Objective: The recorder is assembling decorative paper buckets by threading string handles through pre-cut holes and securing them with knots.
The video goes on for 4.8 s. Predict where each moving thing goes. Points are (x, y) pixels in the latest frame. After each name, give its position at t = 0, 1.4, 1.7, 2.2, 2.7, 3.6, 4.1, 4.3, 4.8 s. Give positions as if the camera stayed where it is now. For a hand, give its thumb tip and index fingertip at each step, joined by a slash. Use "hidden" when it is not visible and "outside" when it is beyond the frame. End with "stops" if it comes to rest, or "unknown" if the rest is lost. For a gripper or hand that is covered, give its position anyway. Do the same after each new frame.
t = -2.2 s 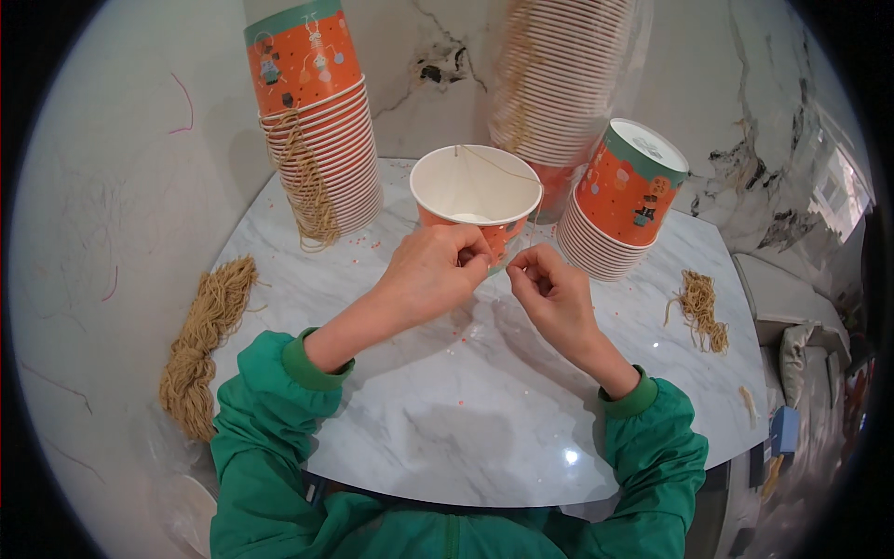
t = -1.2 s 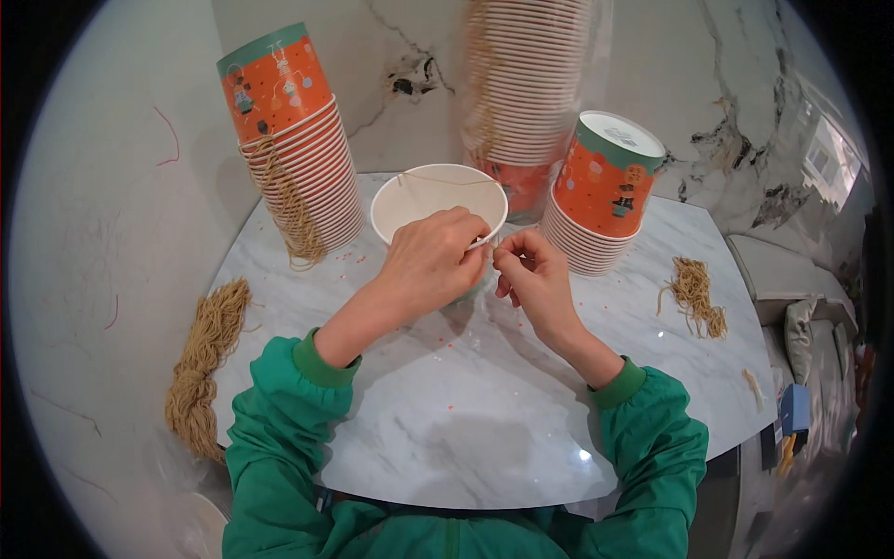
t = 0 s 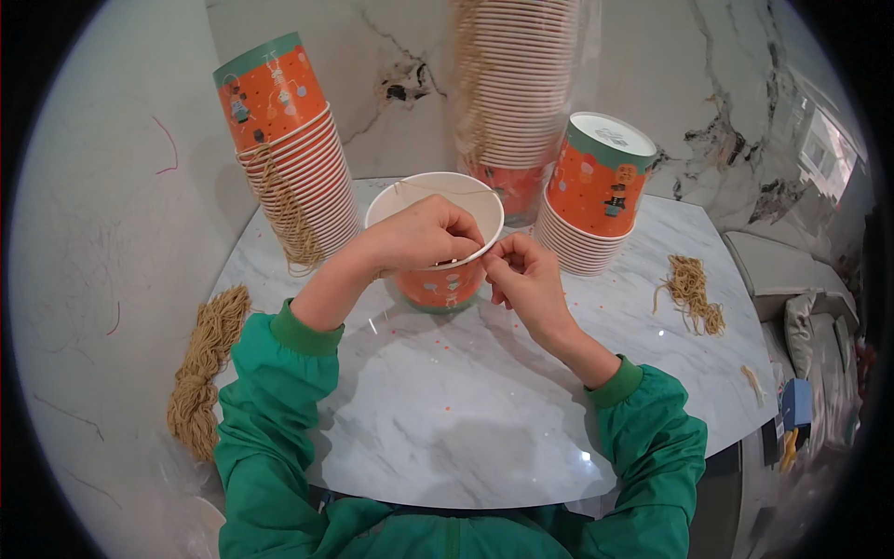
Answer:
orange paper bucket: (437, 243) (438, 213) stops
tan string handle: (497, 200) (506, 202) (494, 208) (488, 203) (485, 200) (486, 203) (477, 209) stops
left hand: (471, 249)/(478, 255) (421, 245)/(423, 243) (402, 234)/(402, 234) (412, 261)/(410, 261) (420, 254)/(419, 254) (430, 247)/(428, 248) stops
right hand: (488, 263)/(489, 263) (471, 278)/(477, 281) (477, 283)/(485, 278) (433, 266)/(436, 274) (435, 258)/(437, 261) (454, 265)/(460, 259) (450, 272)/(450, 258) (460, 257)/(458, 247) (441, 250)/(441, 247)

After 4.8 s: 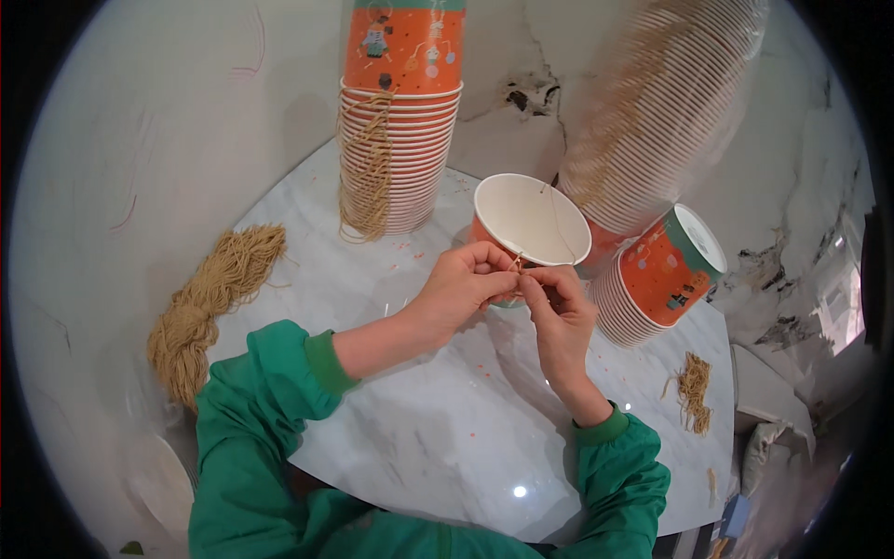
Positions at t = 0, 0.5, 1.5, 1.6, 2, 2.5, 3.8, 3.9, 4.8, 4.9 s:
tan string handle: (573, 256) (567, 257) (555, 229) (555, 226) (547, 226) (535, 236) (535, 239) (536, 239) (544, 248) (543, 249)
left hand: (516, 276)/(513, 275) (508, 270)/(505, 272) (501, 275)/(496, 268) (500, 271)/(500, 264) (497, 264)/(499, 258) (504, 287)/(522, 275) (499, 258)/(502, 265) (499, 256)/(502, 265) (511, 265)/(518, 269) (511, 265)/(518, 272)
right hand: (525, 282)/(525, 278) (519, 297)/(525, 296) (519, 270)/(526, 263) (519, 269)/(526, 259) (524, 265)/(527, 263) (526, 285)/(529, 277) (520, 276)/(527, 256) (524, 276)/(530, 258) (518, 284)/(530, 269) (517, 284)/(528, 271)

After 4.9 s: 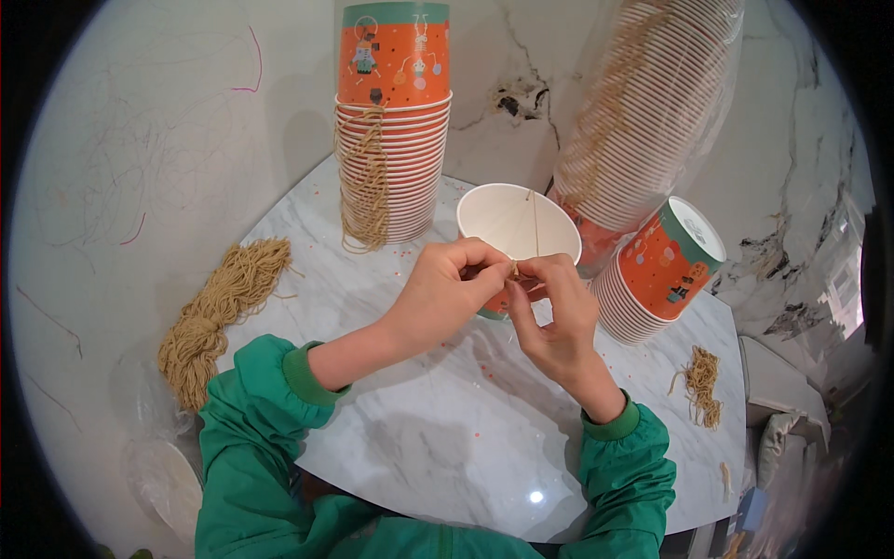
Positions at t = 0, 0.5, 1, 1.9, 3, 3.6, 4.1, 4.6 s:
tan string handle: (536, 249) (538, 259) (547, 268) (558, 274) stops
left hand: (506, 266)/(513, 273) (505, 282)/(509, 284) (507, 296)/(516, 292) (500, 294)/(510, 290) (501, 307)/(511, 298) (503, 297)/(515, 292) stops
right hand: (513, 284)/(522, 271) (522, 293)/(527, 280) (540, 307)/(538, 297) (541, 311)/(538, 300) (530, 318)/(524, 307) (539, 311)/(533, 290) (525, 312)/(522, 289) (528, 310)/(526, 303)

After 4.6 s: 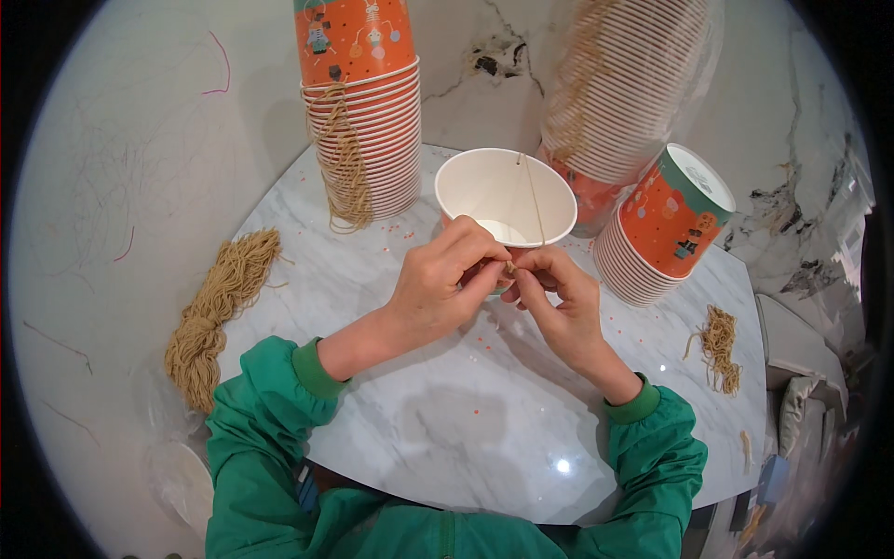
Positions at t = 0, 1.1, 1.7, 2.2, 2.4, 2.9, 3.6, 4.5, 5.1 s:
left hand: (493, 264)/(500, 256) (479, 274)/(489, 265) (484, 282)/(487, 274) (487, 270)/(494, 260) (489, 271)/(495, 267) (490, 269)/(496, 265) (487, 263)/(488, 265) (500, 270)/(508, 261) (499, 270)/(504, 261)
right hand: (520, 276)/(517, 269) (524, 278)/(528, 269) (524, 287)/(525, 277) (521, 287)/(524, 276) (521, 289)/(525, 277) (529, 289)/(531, 281) (528, 287)/(530, 282) (537, 270)/(540, 252) (553, 269)/(564, 237)

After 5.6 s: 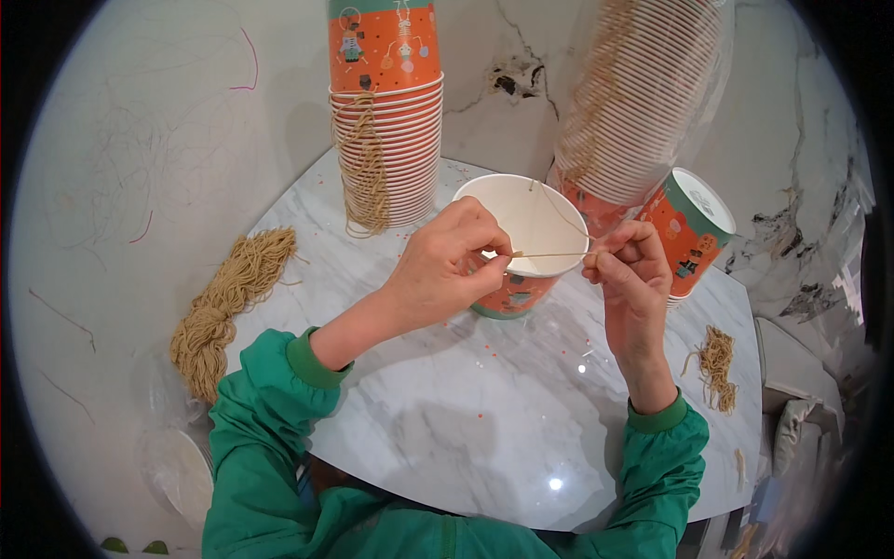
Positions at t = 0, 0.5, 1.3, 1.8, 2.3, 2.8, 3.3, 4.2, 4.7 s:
tan string handle: (581, 253) (560, 270) (572, 265) (572, 268) (573, 263) (574, 261) (561, 268) stops
left hand: (497, 263)/(501, 255) (486, 248)/(489, 239) (478, 283)/(477, 279) (502, 291)/(504, 295) (497, 293)/(494, 291) (503, 277)/(501, 283) (510, 284)/(509, 289) stops
right hand: (606, 255)/(617, 236) (572, 283)/(568, 262) (512, 313)/(515, 302) (509, 314)/(510, 310) (510, 327)/(507, 294) (520, 332)/(504, 299) (512, 333)/(509, 305) (520, 336)/(517, 305) (518, 338)/(516, 312)

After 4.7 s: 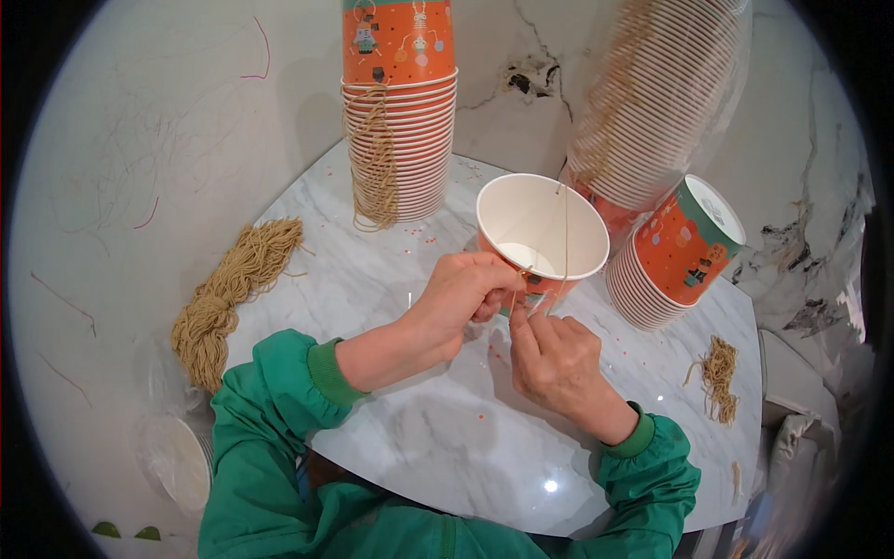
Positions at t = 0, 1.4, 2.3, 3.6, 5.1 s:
orange paper bucket: (538, 247) (544, 244) (540, 249) (552, 220) (537, 207)
tan string handle: (566, 275) (579, 267) (573, 253) hidden (546, 244)
left hand: (517, 281)/(513, 287) (519, 261)/(527, 249) (514, 252)/(516, 245) (460, 202)/(466, 205) (446, 225)/(455, 214)
right hand: (523, 340)/(522, 313) (552, 323)/(546, 291) unknown

